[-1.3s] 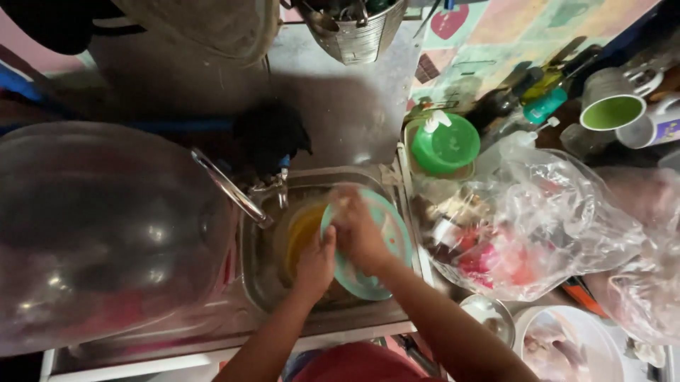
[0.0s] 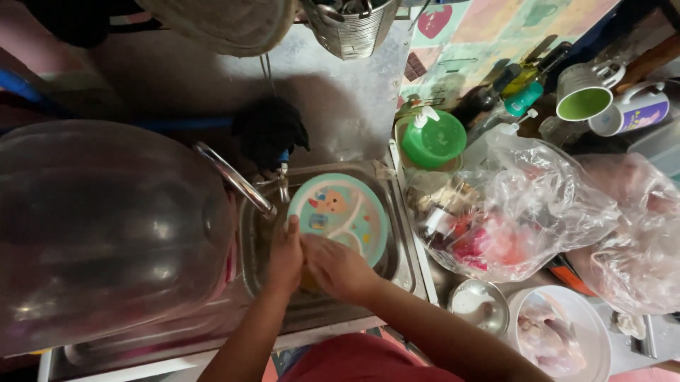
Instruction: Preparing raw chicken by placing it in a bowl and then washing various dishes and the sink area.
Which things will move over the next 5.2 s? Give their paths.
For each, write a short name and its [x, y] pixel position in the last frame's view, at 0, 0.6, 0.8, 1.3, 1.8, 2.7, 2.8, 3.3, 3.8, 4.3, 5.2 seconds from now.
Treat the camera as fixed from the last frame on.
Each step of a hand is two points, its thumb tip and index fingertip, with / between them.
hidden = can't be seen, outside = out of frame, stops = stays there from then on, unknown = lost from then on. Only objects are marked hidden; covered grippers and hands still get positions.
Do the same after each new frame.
teal divided children's plate: [338, 224] [337, 233] [335, 239] [346, 240] [364, 256] [406, 297] [409, 298] stops
yellow sponge: hidden [331, 255] [351, 247] [306, 242] [410, 209] [449, 267] [433, 255] [431, 133] [427, 129] [435, 135] [349, 222]
yellow plastic bowl: [328, 238] [328, 238] [328, 238] [328, 238] [328, 238] [328, 238] [328, 238] [328, 238] [329, 244] [318, 235] [310, 231]
left hand: [301, 209]/[301, 214] [304, 238]/[296, 231] [301, 239]/[299, 233] [294, 227]/[300, 234] [344, 245]/[329, 254] [382, 280]/[373, 267] [384, 280]/[377, 269] [354, 258]/[341, 257] [310, 249]/[288, 253] [294, 233]/[279, 236] [268, 224]/[269, 212]
right hand: [307, 267]/[301, 244] [330, 267]/[325, 250] [343, 266]/[337, 251] [308, 258]/[303, 239] [405, 223]/[402, 205] [447, 265]/[446, 254] [426, 254]/[434, 239] [426, 142]/[444, 106] [423, 139]/[430, 109] [424, 145]/[446, 110] [338, 230]/[350, 213]

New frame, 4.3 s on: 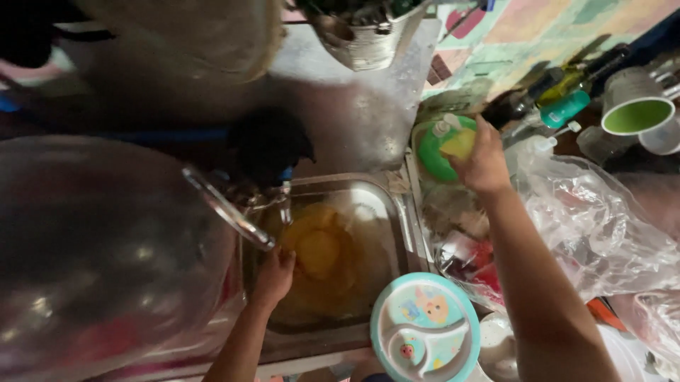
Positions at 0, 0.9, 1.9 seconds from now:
yellow sponge: [458, 144] [358, 241] [360, 241]
yellow plastic bowl: [323, 256] [316, 253] [321, 242]
left hand: [297, 248]/[282, 248] [270, 238]/[272, 224] [249, 209]/[259, 204]
right hand: [445, 154]/[473, 116] [345, 252]/[358, 230] [351, 246]/[363, 232]

